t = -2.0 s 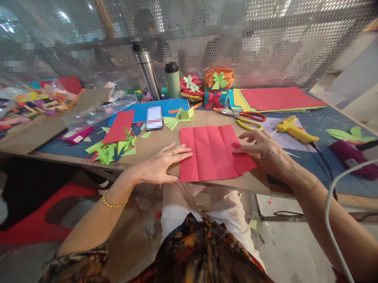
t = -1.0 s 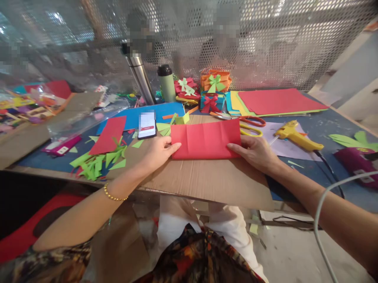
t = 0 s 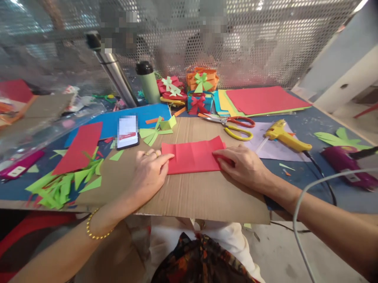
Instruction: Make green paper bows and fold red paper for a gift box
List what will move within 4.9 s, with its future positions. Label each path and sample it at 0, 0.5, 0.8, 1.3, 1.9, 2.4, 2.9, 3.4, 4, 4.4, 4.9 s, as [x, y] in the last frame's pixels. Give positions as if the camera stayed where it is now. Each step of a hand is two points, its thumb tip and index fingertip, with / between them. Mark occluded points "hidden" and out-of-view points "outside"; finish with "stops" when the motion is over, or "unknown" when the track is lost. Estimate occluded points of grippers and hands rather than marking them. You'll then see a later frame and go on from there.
creased red paper sheet: [194, 156] [195, 156] [195, 160] [197, 161] [194, 162] [195, 165] [198, 168] [195, 167] [195, 169] [195, 168] [189, 164]
left hand: [165, 158]/[174, 158] [166, 159]/[175, 156] [173, 161]/[176, 156] [183, 167]/[176, 155] [176, 174]/[171, 163] [186, 185]/[176, 169] [191, 185]/[186, 161] [187, 184]/[188, 162] [189, 186]/[191, 165] [192, 185]/[192, 163] [190, 178]/[187, 160]
right hand: [220, 158]/[213, 157] [224, 156]/[216, 149] [228, 165]/[216, 160] [227, 169]/[221, 168] [223, 165]/[225, 172] [227, 165]/[215, 162] [222, 180]/[211, 161] [222, 176]/[219, 171] [229, 175]/[215, 168] [218, 175]/[212, 168] [218, 162]/[211, 162]

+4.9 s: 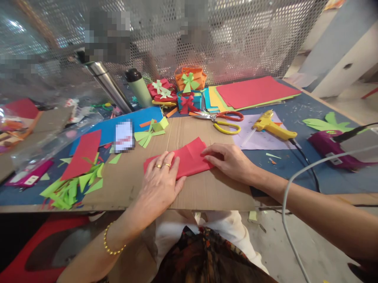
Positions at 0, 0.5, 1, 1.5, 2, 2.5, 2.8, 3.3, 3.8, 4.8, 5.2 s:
left hand: [182, 174]/[179, 158] [194, 186]/[189, 154] [195, 188]/[190, 150] [194, 189]/[184, 155] [194, 184]/[189, 148] [194, 182]/[193, 151] [195, 182]/[194, 152] [196, 185]/[194, 154] [195, 185]/[202, 156] [195, 183]/[201, 158] [194, 186]/[201, 155]
right hand: [206, 157]/[201, 158] [209, 159]/[200, 155] [211, 161]/[203, 159] [211, 166]/[202, 164] [210, 166]/[203, 165] [220, 154]/[210, 154] [219, 155]/[211, 158] [217, 155]/[211, 159] [217, 155]/[212, 160] [217, 166]/[222, 175] [213, 167]/[223, 175]

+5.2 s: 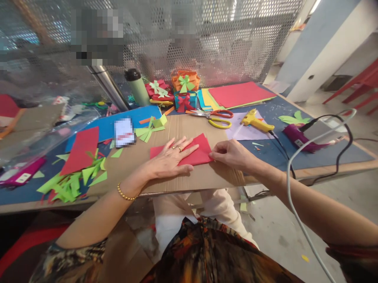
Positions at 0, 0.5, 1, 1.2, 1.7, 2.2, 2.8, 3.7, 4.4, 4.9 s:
left hand: [196, 171]/[199, 146] [198, 171]/[197, 143] [198, 171]/[197, 146] [198, 171]/[197, 147] [198, 172]/[198, 148] [199, 172]/[199, 148] [199, 173]/[199, 148] [195, 179]/[186, 152] [191, 180]/[184, 153] [189, 180]/[185, 155]
right hand: [211, 155]/[219, 161] [209, 151]/[210, 155] [210, 160]/[204, 157] [210, 159]/[205, 158] [210, 160]/[206, 161] [201, 162]/[198, 157] [194, 176]/[193, 152] [195, 178]/[195, 158] stops

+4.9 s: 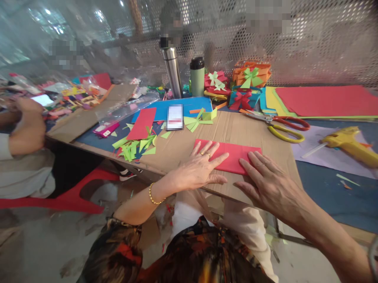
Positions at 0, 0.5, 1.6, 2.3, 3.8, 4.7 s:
left hand: [230, 183]/[228, 154] [215, 158]/[220, 152] [219, 164]/[224, 154] [217, 162]/[224, 153] [221, 168]/[224, 152] [221, 169]/[223, 153]
right hand: [236, 182]/[239, 160] [235, 181]/[239, 159] [237, 180]/[239, 159] [226, 191]/[232, 162] [256, 175]/[254, 183] [219, 192]/[226, 176]

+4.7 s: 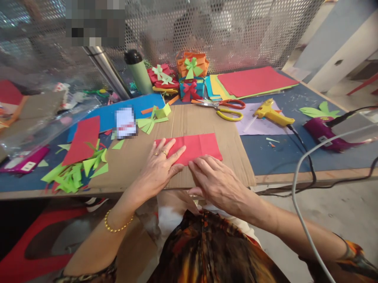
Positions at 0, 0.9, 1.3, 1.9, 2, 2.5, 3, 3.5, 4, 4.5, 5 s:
left hand: [184, 166]/[185, 148] [185, 166]/[185, 148] [173, 166]/[172, 147] [201, 187]/[186, 165] [192, 186]/[178, 166] [177, 179]/[157, 169] [189, 197]/[163, 166] [204, 195]/[182, 165] [172, 174]/[165, 179] [182, 166]/[165, 177] [170, 170]/[157, 177]
right hand: [185, 189]/[190, 171] [207, 181]/[205, 154] [193, 192]/[187, 158] [193, 191]/[189, 160] [193, 191]/[189, 160] [193, 190]/[190, 160] stops

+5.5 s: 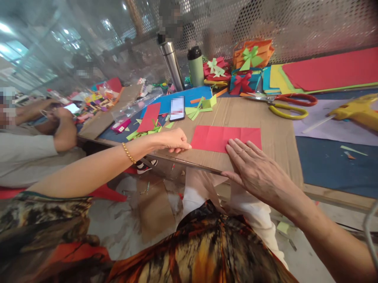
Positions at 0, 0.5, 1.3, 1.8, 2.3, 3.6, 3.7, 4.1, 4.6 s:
creased red paper sheet: [226, 139] [227, 139] [228, 139] [226, 138] [227, 138] [227, 138] [227, 137] [229, 138] [231, 132]
left hand: [188, 150]/[179, 150] [214, 145]/[222, 135] [227, 150]/[225, 136] [225, 150]/[224, 136] [225, 150]/[224, 136] [223, 149]/[224, 136] [223, 149]/[225, 136] [224, 150]/[224, 136] [217, 139]/[226, 126]
right hand: [223, 171]/[224, 145] [228, 169]/[225, 145] [236, 150]/[245, 155] [252, 144]/[258, 147] [249, 143]/[257, 148] [271, 137]/[275, 141] [275, 135]/[278, 140] [281, 136]/[283, 140] [259, 120]/[254, 127]

